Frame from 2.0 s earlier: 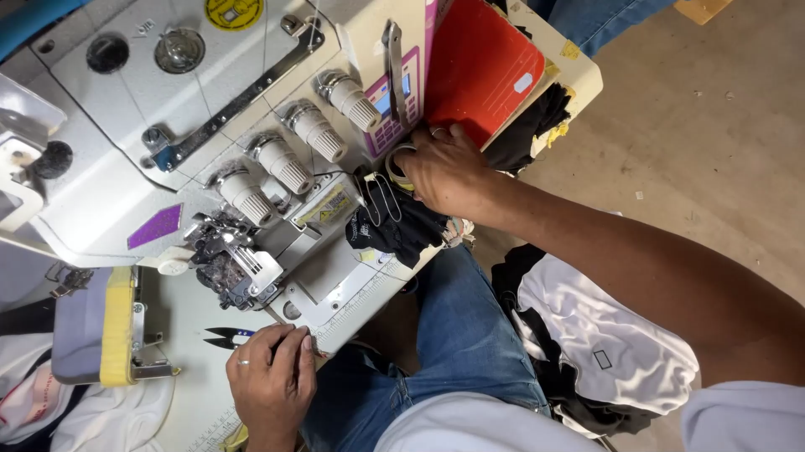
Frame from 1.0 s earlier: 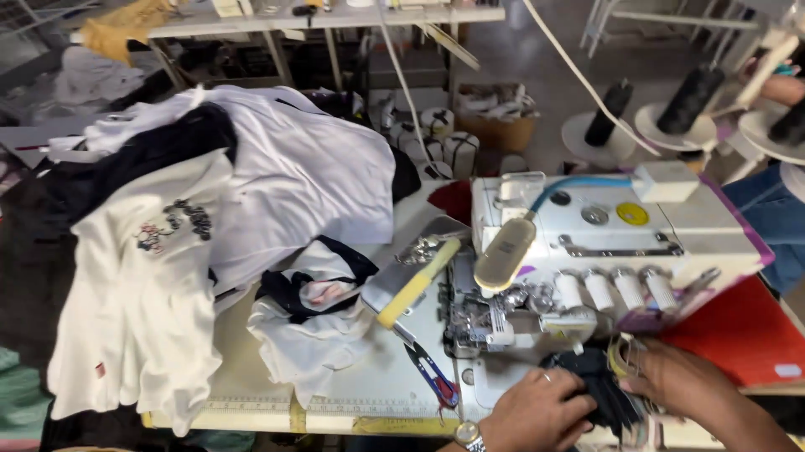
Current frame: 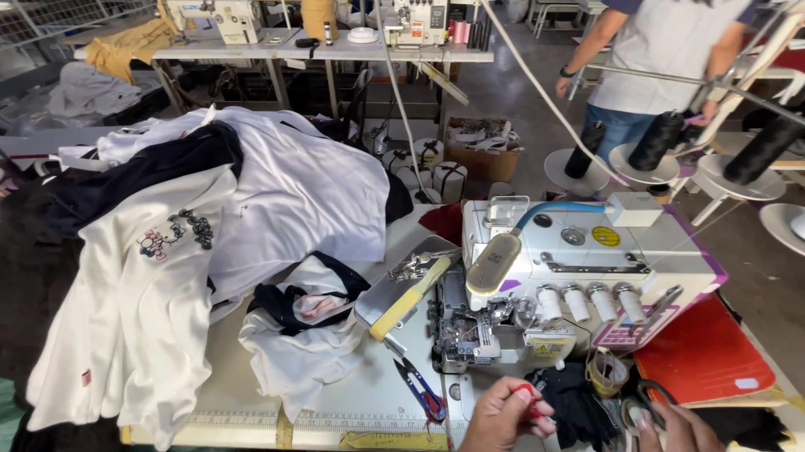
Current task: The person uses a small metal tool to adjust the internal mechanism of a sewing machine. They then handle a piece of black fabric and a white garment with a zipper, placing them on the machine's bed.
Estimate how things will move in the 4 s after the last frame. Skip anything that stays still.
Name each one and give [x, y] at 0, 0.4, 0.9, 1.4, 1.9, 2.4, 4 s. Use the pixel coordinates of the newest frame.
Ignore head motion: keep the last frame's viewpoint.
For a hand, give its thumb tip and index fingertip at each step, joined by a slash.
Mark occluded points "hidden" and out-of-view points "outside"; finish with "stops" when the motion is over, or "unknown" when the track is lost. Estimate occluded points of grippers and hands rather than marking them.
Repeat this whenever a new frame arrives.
large black-handled scissors: [642, 412] [646, 396] [619, 390] outside outside outside [673, 372]
red fabric label: [528, 402] [519, 414] [497, 416] [477, 419] [501, 432] outside [518, 438]
left hand: [531, 393]/[540, 400] [521, 415]/[528, 420] unknown
right hand: [643, 415]/[653, 405] [629, 424]/[638, 402] [656, 437]/[659, 409] outside outside outside [668, 391]/[663, 375]

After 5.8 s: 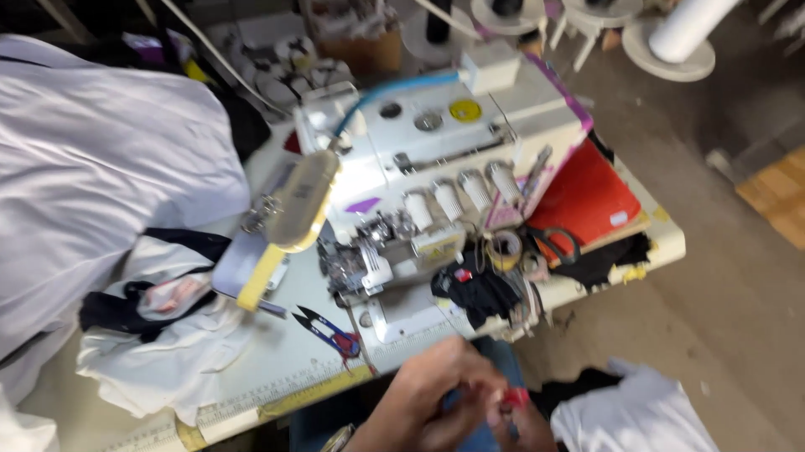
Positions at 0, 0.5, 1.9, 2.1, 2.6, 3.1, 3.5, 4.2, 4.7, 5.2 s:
red notebook: [586, 198] [586, 198] [586, 198] [586, 198] [586, 198] [586, 198] [586, 198] [620, 141] [536, 106] [587, 124]
red fabric label: [513, 398] [534, 378] hidden hidden hidden hidden hidden hidden hidden hidden
small red label snippet: [463, 274] [463, 274] hidden hidden hidden hidden [486, 290] [488, 299] [490, 295] [515, 335]
black fabric scrap: [457, 284] [457, 284] [486, 297] [501, 315] [640, 308] hidden hidden hidden hidden hidden
left hand: [486, 383]/[505, 384] [475, 385]/[480, 378] [487, 306]/[484, 316] [512, 321]/[505, 320] [486, 292]/[492, 281] [470, 294]/[485, 276] [474, 300]/[483, 289] [470, 305]/[482, 294] [479, 303]/[485, 293] [500, 338]/[501, 340]
right hand: [487, 400]/[470, 388] [545, 379]/[534, 378] [489, 316]/[486, 294] [521, 309]/[520, 303] [684, 292]/[678, 297] [558, 305]/[563, 295] [626, 225]/[679, 211] [665, 167]/[690, 171] [577, 124]/[587, 107] [528, 354]/[524, 330]

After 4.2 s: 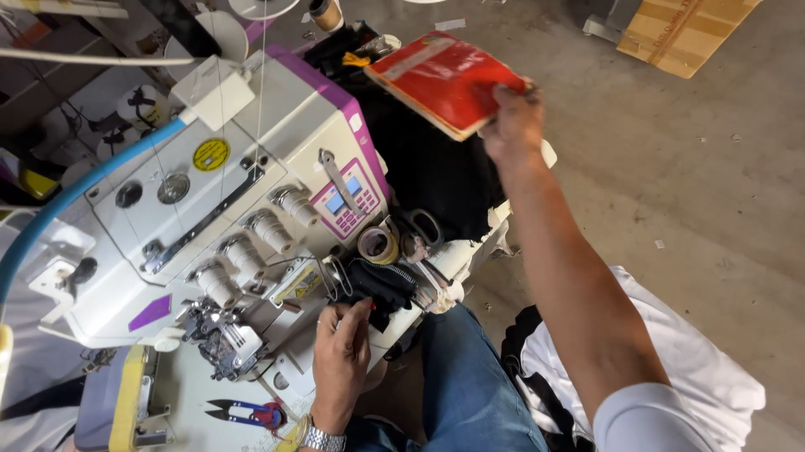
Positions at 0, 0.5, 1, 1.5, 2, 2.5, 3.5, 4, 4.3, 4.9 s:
red notebook: [443, 82] [355, 80] [377, 93] hidden hidden hidden hidden hidden hidden hidden
small red label snippet: [372, 305] [374, 299] [401, 333] hidden hidden hidden hidden hidden hidden hidden
left hand: [362, 318]/[368, 302] [370, 311]/[371, 299] [394, 341]/[398, 340] [446, 412]/[454, 393] outside [153, 341]/[132, 331] [167, 297]/[163, 298] [213, 363]/[214, 353] [256, 350]/[258, 354] [226, 362]/[237, 349]
right hand: [493, 89]/[517, 82] [400, 81]/[403, 60] [427, 341]/[415, 320] [465, 277]/[459, 269] [403, 401]/[394, 391] [307, 389]/[297, 384] [307, 365]/[301, 359] [323, 309]/[315, 294] [278, 292]/[278, 276] [270, 349]/[276, 352]

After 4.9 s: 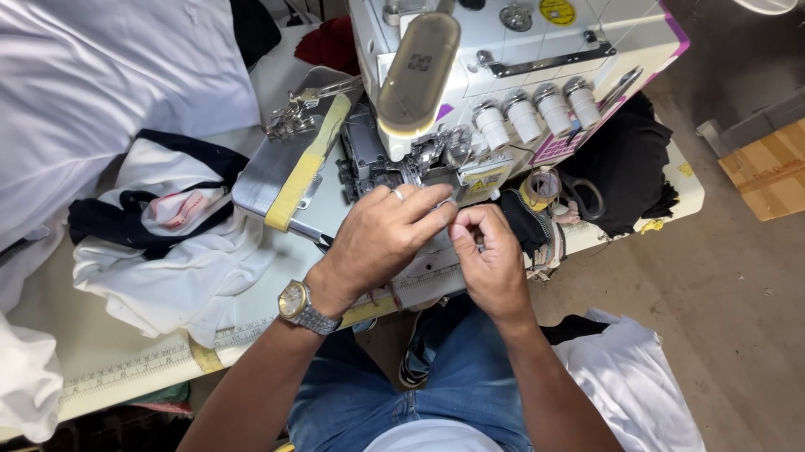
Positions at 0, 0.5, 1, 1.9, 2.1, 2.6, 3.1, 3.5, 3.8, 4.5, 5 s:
metal tweezers: [619, 88] [619, 88] [632, 238] [441, 267] [440, 277] [462, 231] [484, 259] [506, 246] [437, 266] [427, 261] [430, 263]
left hand: [438, 209]/[452, 204] [441, 244]/[452, 248] [407, 240]/[417, 239] [417, 251]/[427, 246] [415, 250]/[428, 245] [432, 260]/[441, 257] [441, 250]/[454, 244] [423, 247]/[429, 245] [417, 243]/[424, 238] [419, 244]/[428, 242] [425, 244]/[432, 240]
right hand: [456, 224]/[455, 230] [625, 153]/[631, 152] [610, 254]/[607, 213] [451, 281]/[450, 247] [446, 287]/[451, 261] [452, 238]/[447, 217] [458, 262]/[466, 253] [499, 261]/[502, 222] [447, 280]/[446, 246] [440, 272]/[440, 252] [442, 271]/[441, 252]

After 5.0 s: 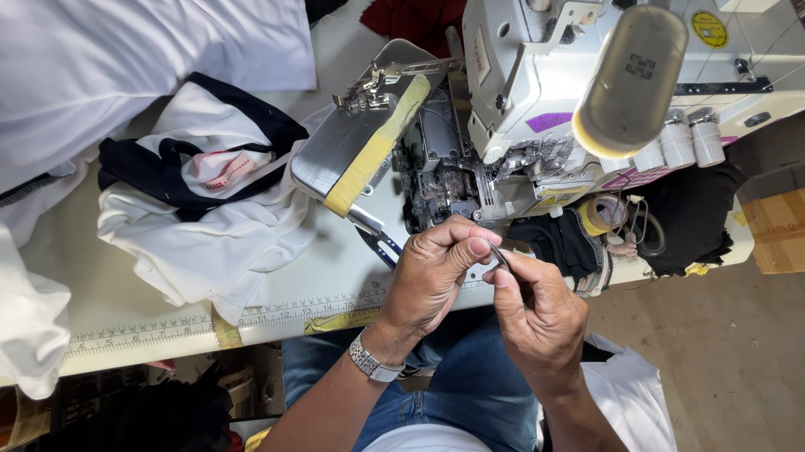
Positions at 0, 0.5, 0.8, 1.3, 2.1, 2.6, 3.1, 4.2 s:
metal tweezers: [507, 267] [481, 283] [484, 278] [544, 272] [553, 239] [544, 228] [538, 216] [535, 211]
left hand: [487, 243]/[495, 240] [435, 227]/[451, 229] [428, 225]/[437, 221] [427, 161]/[449, 145] [434, 138]/[439, 146] [483, 162]/[472, 164] [460, 150]/[467, 107] [470, 147]/[489, 127]
right hand: [502, 276]/[503, 255] [484, 335]/[491, 265] [464, 268]/[472, 254] [522, 250]/[540, 248] [526, 210]/[535, 211] [525, 203]/[533, 202] [518, 190]/[526, 189] [517, 185]/[525, 184]

